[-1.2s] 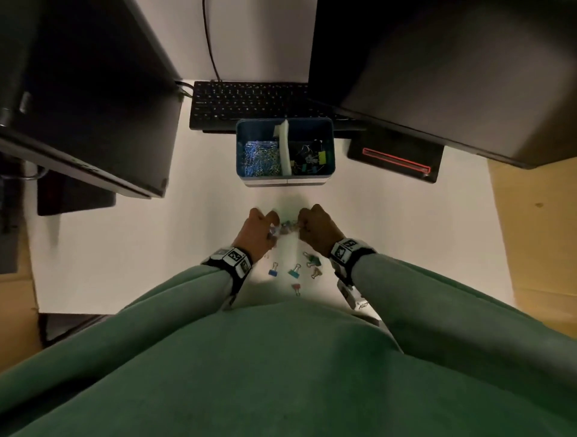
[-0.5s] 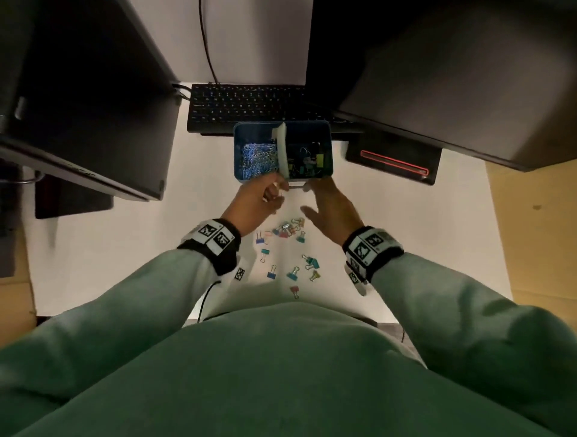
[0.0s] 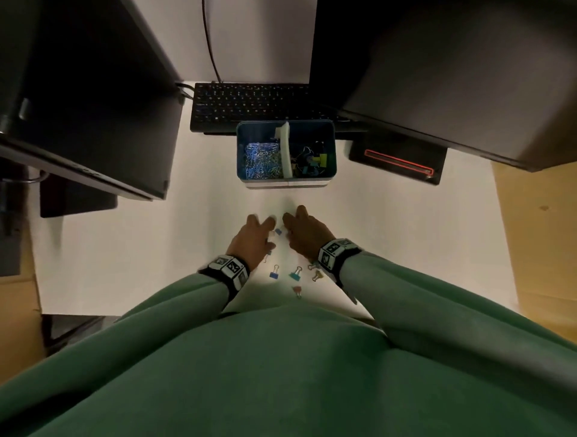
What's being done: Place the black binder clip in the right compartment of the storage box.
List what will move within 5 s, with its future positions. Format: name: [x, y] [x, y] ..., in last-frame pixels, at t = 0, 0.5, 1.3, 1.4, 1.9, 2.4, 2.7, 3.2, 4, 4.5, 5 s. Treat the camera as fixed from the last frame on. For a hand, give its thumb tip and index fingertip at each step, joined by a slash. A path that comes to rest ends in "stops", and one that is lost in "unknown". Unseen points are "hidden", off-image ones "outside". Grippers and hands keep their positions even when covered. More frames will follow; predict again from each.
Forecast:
green binder clips: [312, 266] [312, 266] [320, 215] [321, 208] [327, 165] hidden hidden hidden hidden hidden hidden
black binder clip: [308, 193] [332, 149] hidden hidden hidden hidden hidden hidden hidden hidden hidden
left hand: [274, 241]/[272, 223] [269, 239]/[271, 235] [306, 245]/[297, 226] [305, 243]/[298, 232] [293, 241]/[293, 232] [289, 237]/[291, 234] [289, 238]/[290, 237] [312, 184]/[312, 177] [261, 242]/[267, 238] [280, 238]/[272, 234] [295, 215]/[291, 203]
right hand: [290, 238]/[287, 222] [313, 153]/[314, 151] [320, 267]/[320, 253] [322, 265]/[321, 254] [324, 169]/[328, 169] [327, 261]/[327, 253] [330, 257]/[329, 241] [327, 257]/[329, 248] [310, 255]/[311, 252] [320, 174]/[318, 160] [294, 252]/[296, 240]

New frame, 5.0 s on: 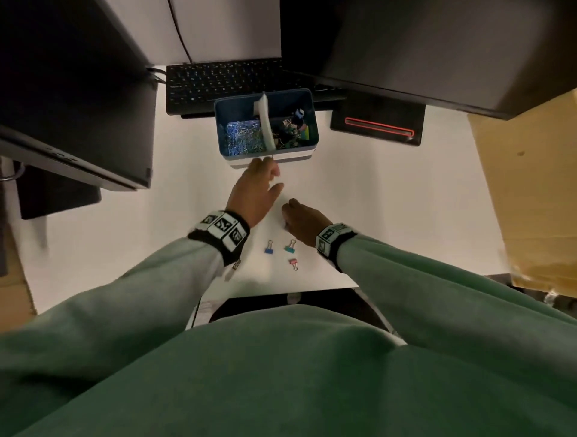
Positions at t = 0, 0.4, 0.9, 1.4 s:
left hand: [282, 185]/[277, 173] [265, 240]/[262, 227] [291, 265]/[295, 253] [302, 178]/[298, 180]
right hand: [286, 226]/[287, 214] [304, 234]/[297, 237] [314, 231]/[313, 223] [332, 176]/[322, 173]

